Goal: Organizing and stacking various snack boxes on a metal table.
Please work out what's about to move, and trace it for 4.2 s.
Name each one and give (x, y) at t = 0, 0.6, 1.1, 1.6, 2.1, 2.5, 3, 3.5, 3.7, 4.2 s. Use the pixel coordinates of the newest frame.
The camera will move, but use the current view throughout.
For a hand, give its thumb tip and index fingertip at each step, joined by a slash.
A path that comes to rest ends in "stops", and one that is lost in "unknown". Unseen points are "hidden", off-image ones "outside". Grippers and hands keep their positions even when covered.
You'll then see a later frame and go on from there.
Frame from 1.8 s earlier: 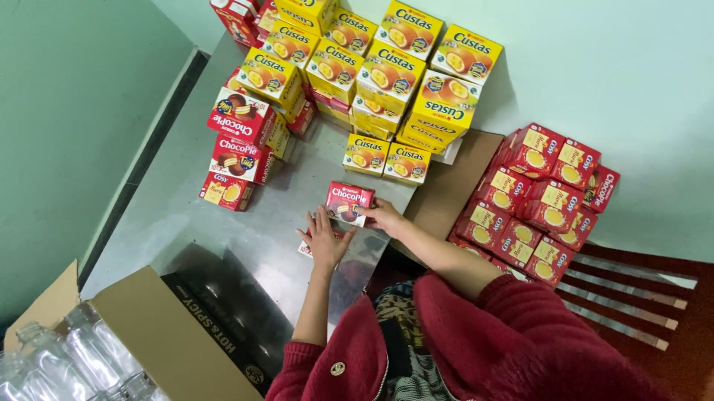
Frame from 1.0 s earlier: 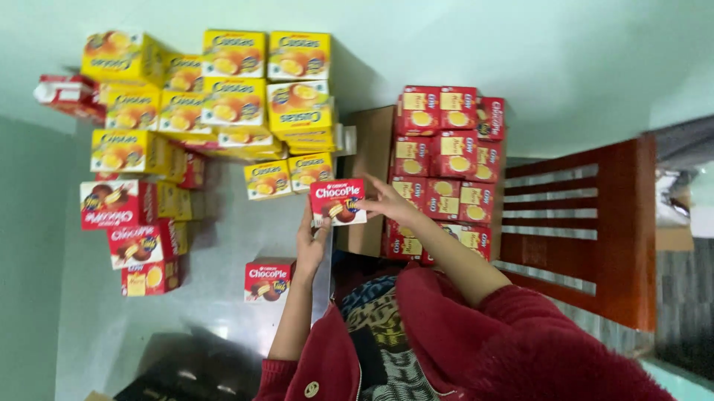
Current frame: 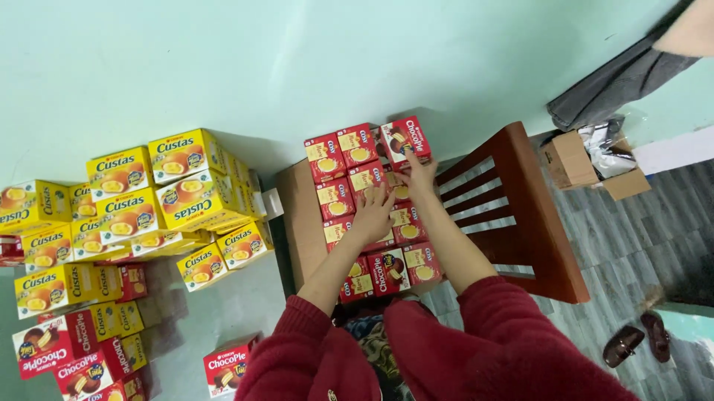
red ChocoPie box: (406, 140) (385, 140) stops
red ChocoPie box: (230, 369) (230, 369) (230, 369) (230, 371) (231, 358) (205, 329) (269, 251) (381, 194) (411, 185) (400, 187)
left hand: (394, 221)/(394, 193) (384, 223)/(383, 199) (316, 263)/(302, 240) (238, 344)/(196, 366) (225, 365)/(212, 386) (209, 344)/(187, 354) (277, 276)/(240, 261) (370, 253)/(356, 212) (377, 250)/(371, 212) (370, 245)/(367, 216)
right hand: (407, 150)/(427, 154) (369, 183)/(388, 162) (328, 217)/(328, 192) (247, 329)/(227, 303) (235, 381)/(229, 343) (216, 339)/(202, 317) (283, 275)/(286, 247) (389, 212)/(402, 193) (420, 201)/(431, 191) (405, 197)/(417, 185)

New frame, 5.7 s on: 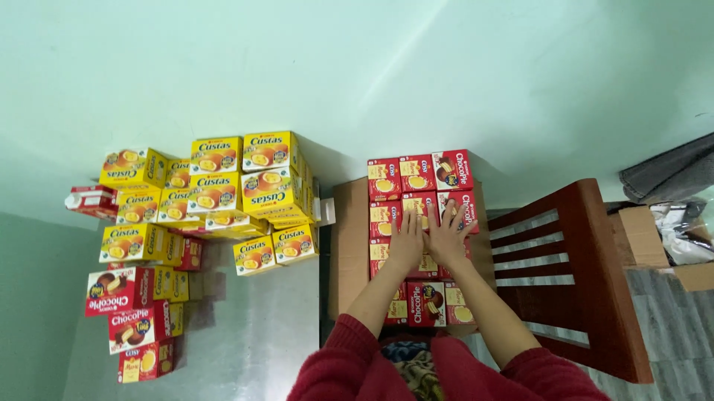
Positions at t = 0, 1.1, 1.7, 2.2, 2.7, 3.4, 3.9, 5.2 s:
red ChocoPie box: (113, 291) (113, 291) (113, 291) (113, 291) (107, 289) (130, 295) (247, 273) (375, 216)
left hand: (419, 238)/(420, 215) (418, 244)/(422, 214) (408, 264)/(410, 234) (270, 292)/(253, 279) (159, 288)/(85, 299) (173, 310)/(90, 295) (264, 286)/(205, 269) (374, 243)/(380, 219)
right hand: (418, 231)/(430, 203) (420, 228)/(431, 199) (423, 230)/(434, 201) (343, 256)/(345, 229) (203, 321)/(195, 289) (167, 285)/(183, 266) (266, 280)/(269, 247) (388, 263)/(392, 226)

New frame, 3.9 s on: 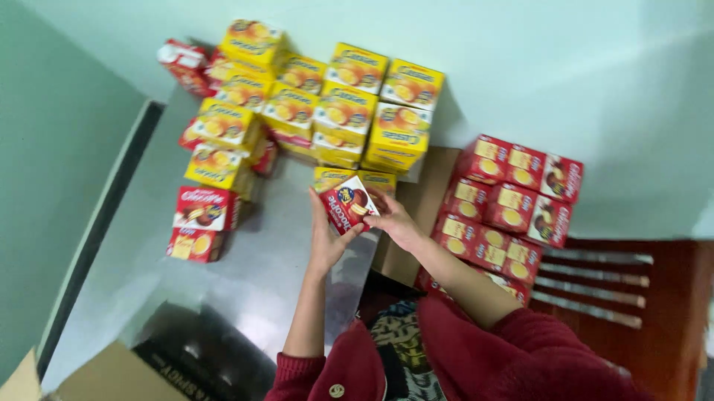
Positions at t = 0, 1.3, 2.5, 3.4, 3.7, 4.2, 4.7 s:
red ChocoPie box: (350, 206) (480, 197) (476, 202) stops
red ChocoPie box: (203, 208) (203, 208) (203, 208) (212, 217) (265, 226) (325, 213) (349, 221)
left hand: (365, 225)/(310, 186) (463, 222)/(479, 201) (325, 226)/(310, 207) (242, 227)/(182, 214) (279, 235)/(230, 215) (347, 238)/(297, 197) (374, 245)/(334, 201)
right hand: (362, 219)/(367, 187) (463, 245)/(482, 212) (354, 248)/(353, 218) (280, 241)/(281, 219) (271, 223)/(278, 203) (327, 219)/(331, 189) (368, 228)/(359, 198)

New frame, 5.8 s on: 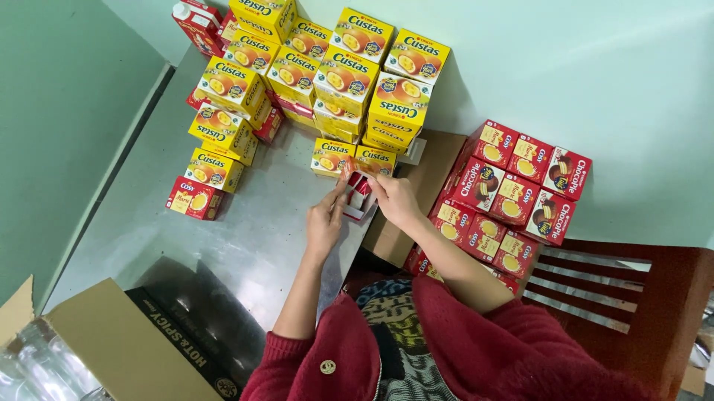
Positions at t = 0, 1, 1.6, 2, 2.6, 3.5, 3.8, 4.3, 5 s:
red ChocoPie box: (357, 194) (368, 177) (373, 175) (374, 182) (407, 184) (446, 185) (458, 191) (468, 199) (491, 175)
left hand: (345, 195)/(344, 185) (346, 180)/(344, 169) (352, 186)/(349, 169) (387, 210)/(356, 169) (414, 219)/(397, 169) (445, 218)/(430, 167) (455, 223)/(439, 174) (464, 217)/(457, 184) (478, 207)/(490, 171)
right hand: (367, 180)/(377, 194) (380, 184)/(377, 164) (381, 188)/(383, 169) (385, 192)/(394, 179) (416, 194)/(428, 180) (464, 212)/(470, 204) (472, 217)/(475, 216) (476, 218)/(485, 221) (500, 198)/(504, 198)

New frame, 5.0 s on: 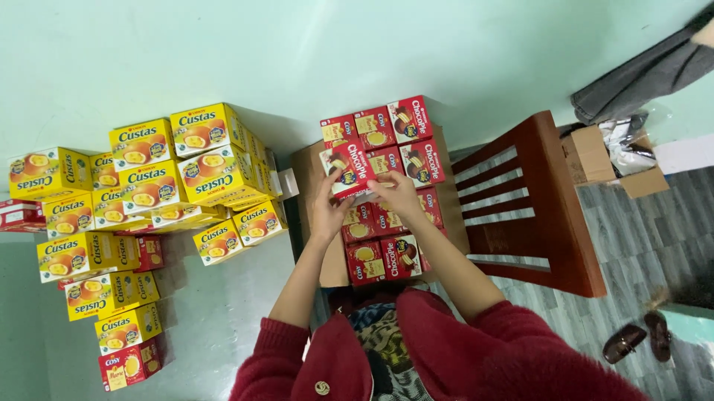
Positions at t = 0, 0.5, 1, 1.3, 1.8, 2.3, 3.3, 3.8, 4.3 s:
red ChocoPie box: (346, 169) (344, 124) (344, 124) (348, 132) stops
red Cosy Marie biscuit box: (125, 366) (125, 366) (125, 366) (125, 366) (125, 366) (131, 365) (252, 266) (374, 188) (388, 133)
left hand: (356, 201)/(342, 168) (346, 156)/(346, 125) (335, 157)/(347, 130) (331, 203)/(335, 177) (207, 322)/(179, 319) (172, 354)/(110, 374) (268, 291)/(236, 275) (375, 251)/(360, 214) (370, 205)/(353, 166)
right hand: (367, 182)/(375, 176) (357, 136)/(370, 137) (358, 142)/(367, 123) (339, 172)/(339, 149) (256, 289)/(239, 279) (202, 343)/(173, 339) (259, 276)/(260, 233) (372, 194)/(384, 154) (383, 126)/(399, 104)

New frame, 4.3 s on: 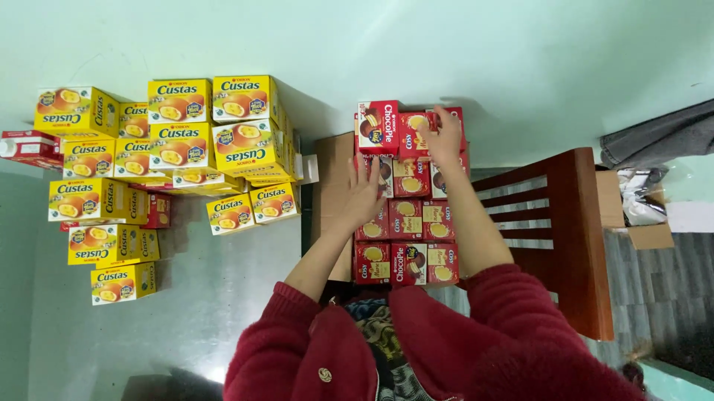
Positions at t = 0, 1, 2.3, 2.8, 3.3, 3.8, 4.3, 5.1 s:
yellow Custas box: (78, 199) (78, 199) (108, 230) (249, 210) (255, 207) stops
yellow Custas box: (95, 244) (95, 244) (95, 244) (95, 244) (95, 244) (66, 249) (107, 259) (222, 221)
left hand: (386, 201)/(377, 160) (342, 223)/(328, 193) (154, 234)/(62, 226) (275, 237)/(223, 212) (211, 235)/(171, 220) (116, 245)/(67, 246) (144, 258)/(85, 260) (200, 248)/(173, 210)
right hand: (414, 126)/(434, 107) (352, 167)/(351, 144) (186, 229)/(199, 223) (272, 220)/(284, 197) (253, 233)/(245, 210) (184, 265)/(182, 243) (205, 238)/(208, 220) (228, 228)/(226, 212)

